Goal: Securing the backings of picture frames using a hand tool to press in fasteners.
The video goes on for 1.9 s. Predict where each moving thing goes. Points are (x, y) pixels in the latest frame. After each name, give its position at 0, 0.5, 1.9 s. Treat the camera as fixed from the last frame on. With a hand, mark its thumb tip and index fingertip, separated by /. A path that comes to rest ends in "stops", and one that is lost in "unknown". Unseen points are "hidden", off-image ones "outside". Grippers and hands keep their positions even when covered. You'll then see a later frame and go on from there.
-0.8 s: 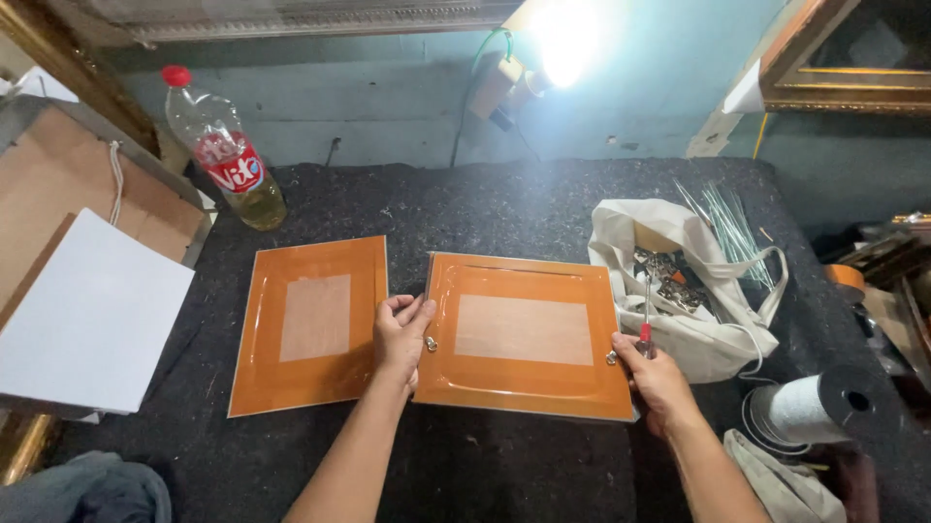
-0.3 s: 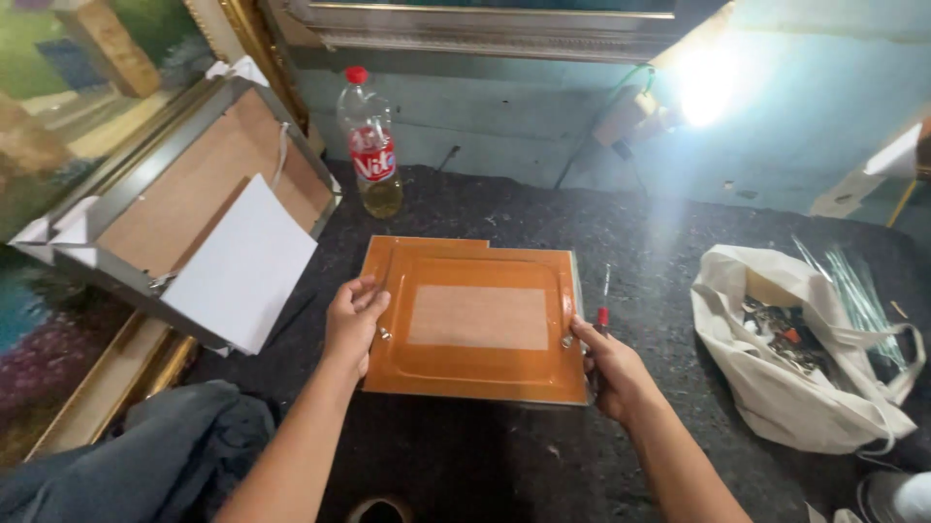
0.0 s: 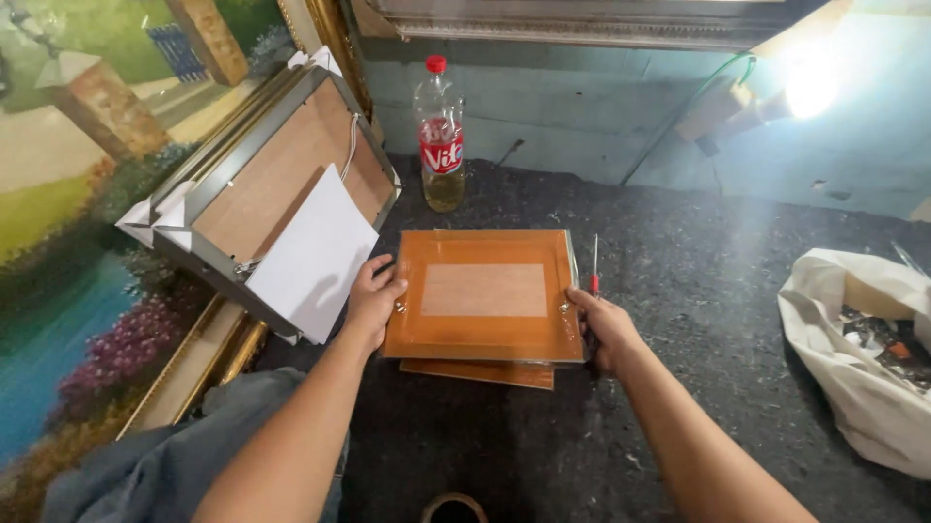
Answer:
orange picture frame with metal hangers: (484, 292) (478, 303) (712, 487)
red-handled screwdriver: (594, 279) (578, 291) outside
left hand: (410, 280)/(393, 255) (406, 288)/(386, 271) (592, 469)/(562, 442)
right hand: (567, 288)/(574, 306) (557, 305)/(568, 324) outside

